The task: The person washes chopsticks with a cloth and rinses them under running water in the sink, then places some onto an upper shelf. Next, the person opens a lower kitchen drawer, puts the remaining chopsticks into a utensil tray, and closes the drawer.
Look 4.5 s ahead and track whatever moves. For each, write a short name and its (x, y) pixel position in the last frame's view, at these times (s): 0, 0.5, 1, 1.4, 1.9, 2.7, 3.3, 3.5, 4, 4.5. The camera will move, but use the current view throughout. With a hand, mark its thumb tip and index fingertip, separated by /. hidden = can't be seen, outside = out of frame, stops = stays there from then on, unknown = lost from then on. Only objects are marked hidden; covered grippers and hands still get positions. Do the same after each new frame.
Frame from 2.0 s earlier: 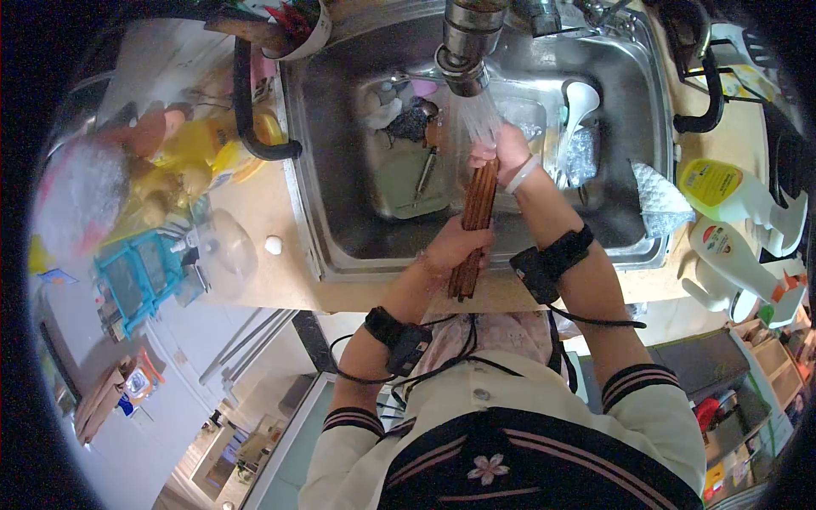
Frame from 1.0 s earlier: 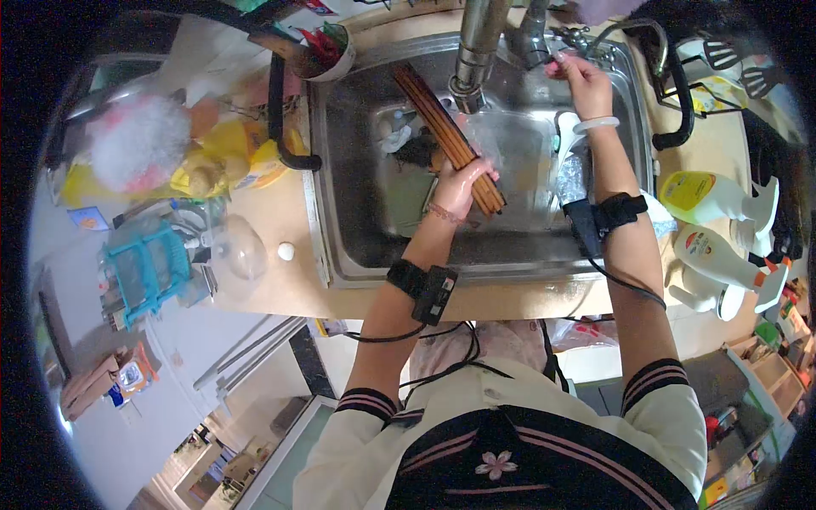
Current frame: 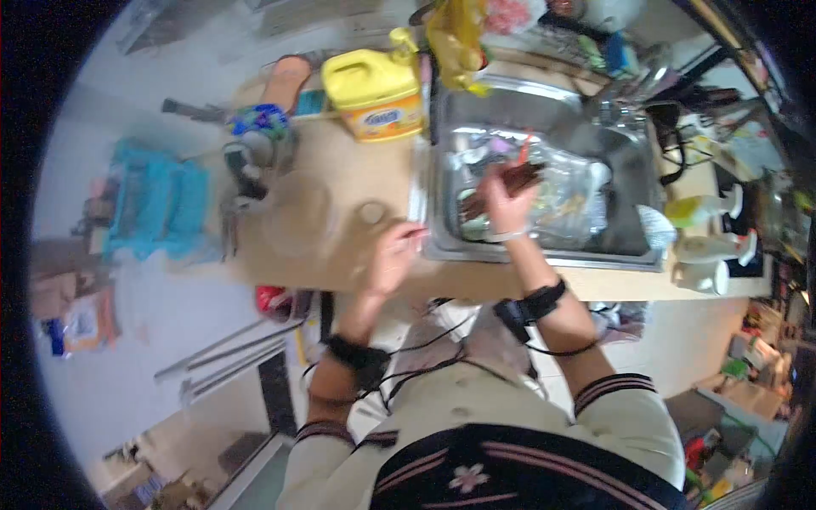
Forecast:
bundle of brown wooden chopsticks: (502, 189) (431, 157) (479, 148) (459, 156) (455, 154) (490, 167) (500, 178) (572, 185) (594, 170) (570, 194)
left hand: (422, 239)/(423, 226) (265, 300)/(259, 283) (238, 267)/(242, 254) (266, 220)/(275, 216) (284, 246)/(291, 240) (311, 245)/(324, 235) (456, 199)/(478, 204) (448, 192)/(479, 196) (522, 176)/(539, 171) (590, 138)/(582, 131)
right hand: (489, 172)/(493, 171) (419, 138)/(424, 140) (494, 110)/(489, 126) (453, 136)/(454, 141) (449, 136)/(449, 142) (487, 144)/(498, 144) (485, 166)/(489, 160) (579, 163)/(581, 158) (594, 162)/(600, 159) (552, 194)/(549, 177)

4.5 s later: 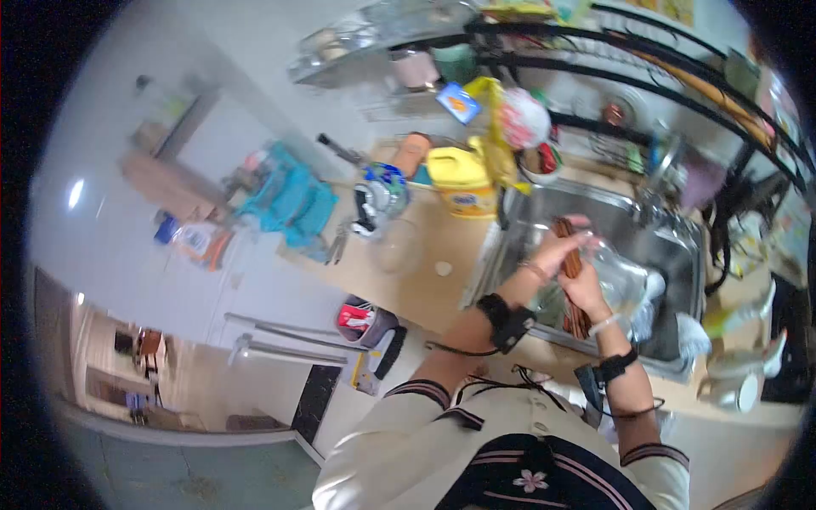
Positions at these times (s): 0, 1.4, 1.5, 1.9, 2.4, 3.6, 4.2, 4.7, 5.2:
bundle of brown wooden chopsticks: (571, 274) (629, 246) (639, 243) (610, 257) (616, 261) (588, 230) (385, 169) (235, 53) (280, 33)
left hand: (584, 227)/(585, 223) (561, 242)/(588, 245) (535, 252)/(561, 249) (589, 268)/(604, 269) (568, 260)/(599, 272) (525, 249)/(556, 238) (410, 237)/(409, 223) (267, 169)/(265, 161) (179, 213)/(177, 213)
right hand: (559, 274)/(562, 261) (630, 225)/(636, 230) (646, 219)/(650, 224) (597, 240)/(605, 236) (601, 257)/(605, 244) (574, 221)/(577, 208) (353, 173)/(359, 161) (230, 45)/(235, 38) (272, 28)/(279, 20)

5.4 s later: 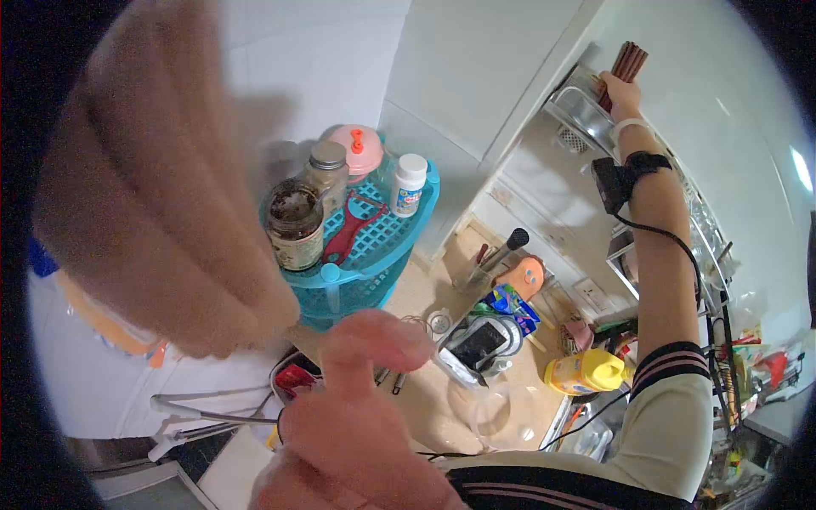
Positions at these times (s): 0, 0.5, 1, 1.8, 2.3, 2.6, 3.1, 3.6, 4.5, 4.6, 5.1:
grey pull-out drawer with pans and utensils: hidden hidden hidden hidden outside outside outside (581, 507) outside stops
left hand: outside outside (597, 468)/(602, 463) outside outside outside (582, 506)/(576, 504) (576, 505)/(576, 505) outside stops
right hand: (605, 74)/(613, 78) (644, 92)/(667, 107) (693, 412)/(684, 406) outside outside outside outside/(596, 507) (598, 508)/(596, 506) outside stops

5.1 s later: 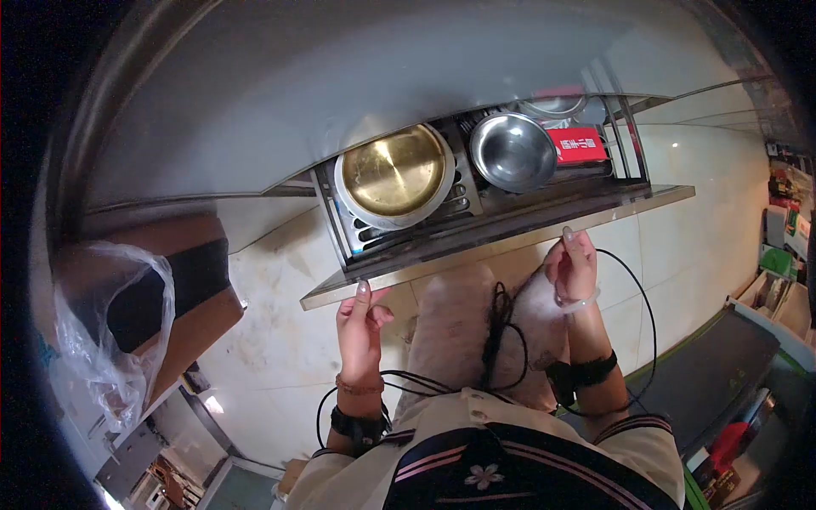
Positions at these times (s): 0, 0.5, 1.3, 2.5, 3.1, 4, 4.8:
grey pull-out drawer with pans and utensils: (487, 210) (491, 200) (477, 193) (467, 190) (476, 194) (475, 210) (463, 232)
shallow stainless steel bowl: (513, 153) (513, 153) (511, 145) (599, 130) (550, 85) (559, 90) (559, 90)
left hand: (359, 287)/(378, 293) (366, 303)/(375, 310) (370, 304)/(375, 316) (375, 297)/(380, 316) (374, 302)/(379, 314) (374, 306)/(380, 318) (375, 306)/(388, 311)
right hand: (572, 231)/(564, 242) (573, 243)/(569, 261) (500, 166)/(489, 146) (618, 143)/(612, 132) (552, 124)/(540, 107) (581, 198)/(581, 190) (596, 171)/(588, 145)

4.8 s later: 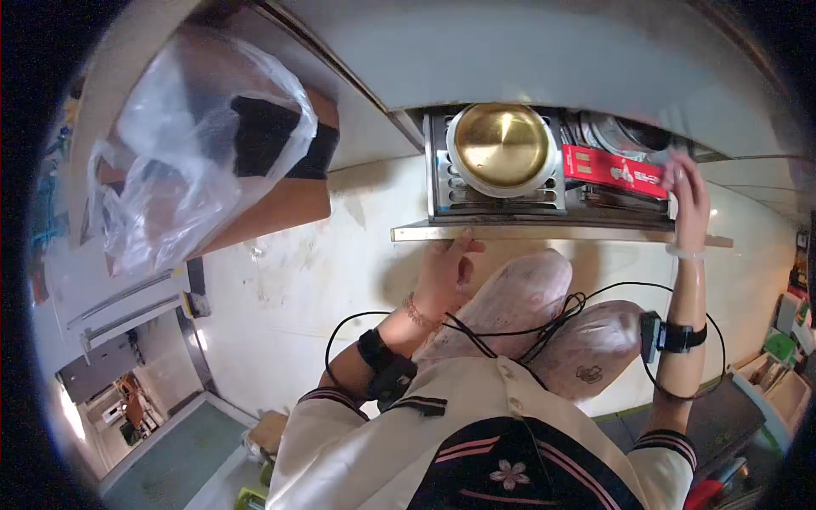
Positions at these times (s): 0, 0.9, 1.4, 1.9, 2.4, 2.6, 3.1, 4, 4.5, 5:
grey pull-out drawer with pans and utensils: (561, 198) (618, 305) stops
grey pull-out drawer with ceramic bowls: (548, 51) (548, 51) (602, 60) (603, 65) (655, 125) (650, 214) (645, 316) (631, 317) (624, 313) (594, 346)

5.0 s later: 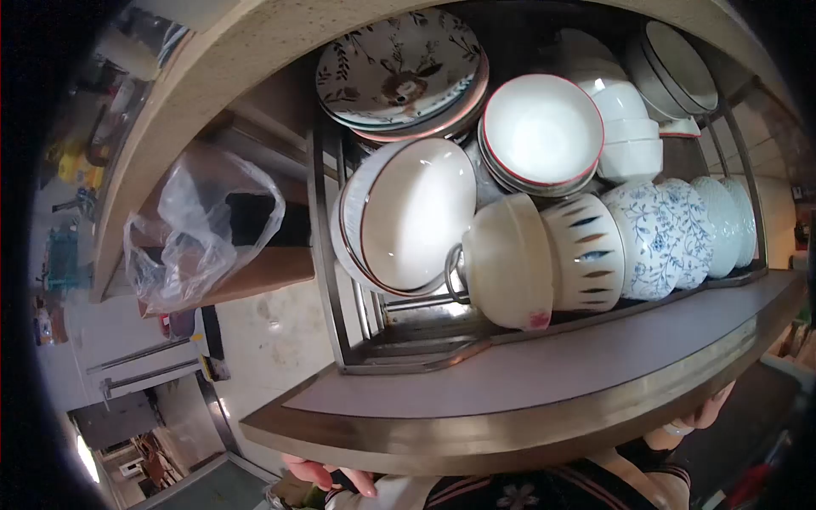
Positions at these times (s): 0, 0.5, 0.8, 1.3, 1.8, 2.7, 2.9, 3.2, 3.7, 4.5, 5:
grey pull-out drawer with pans and utensils: (498, 217) (498, 217) (498, 217) (498, 217) (498, 217) (498, 217) (487, 216) (500, 215) (502, 201) (505, 172) (505, 163)
grey pull-out drawer with ceramic bowls: (529, 255) (535, 198) (492, 150) stops
left hand: (324, 465)/(345, 443) (413, 367)/(384, 361) (428, 261)/(420, 241) (443, 248)/(446, 241) (452, 267)/(458, 264) (418, 232)/(425, 217) (423, 228)/(433, 215) (438, 223)/(446, 217) (439, 239)/(436, 212) (415, 177)/(415, 171) (447, 155)/(447, 150)
right hand: (724, 387)/(716, 352) (651, 289)/(642, 277) (577, 250)/(577, 242) (543, 212)/(539, 213) (536, 206)/(529, 201) (557, 195)/(546, 189) (551, 195)/(543, 186) (551, 205)/(553, 187) (554, 216)/(552, 192) (582, 171)/(582, 170) (580, 171)/(583, 177)

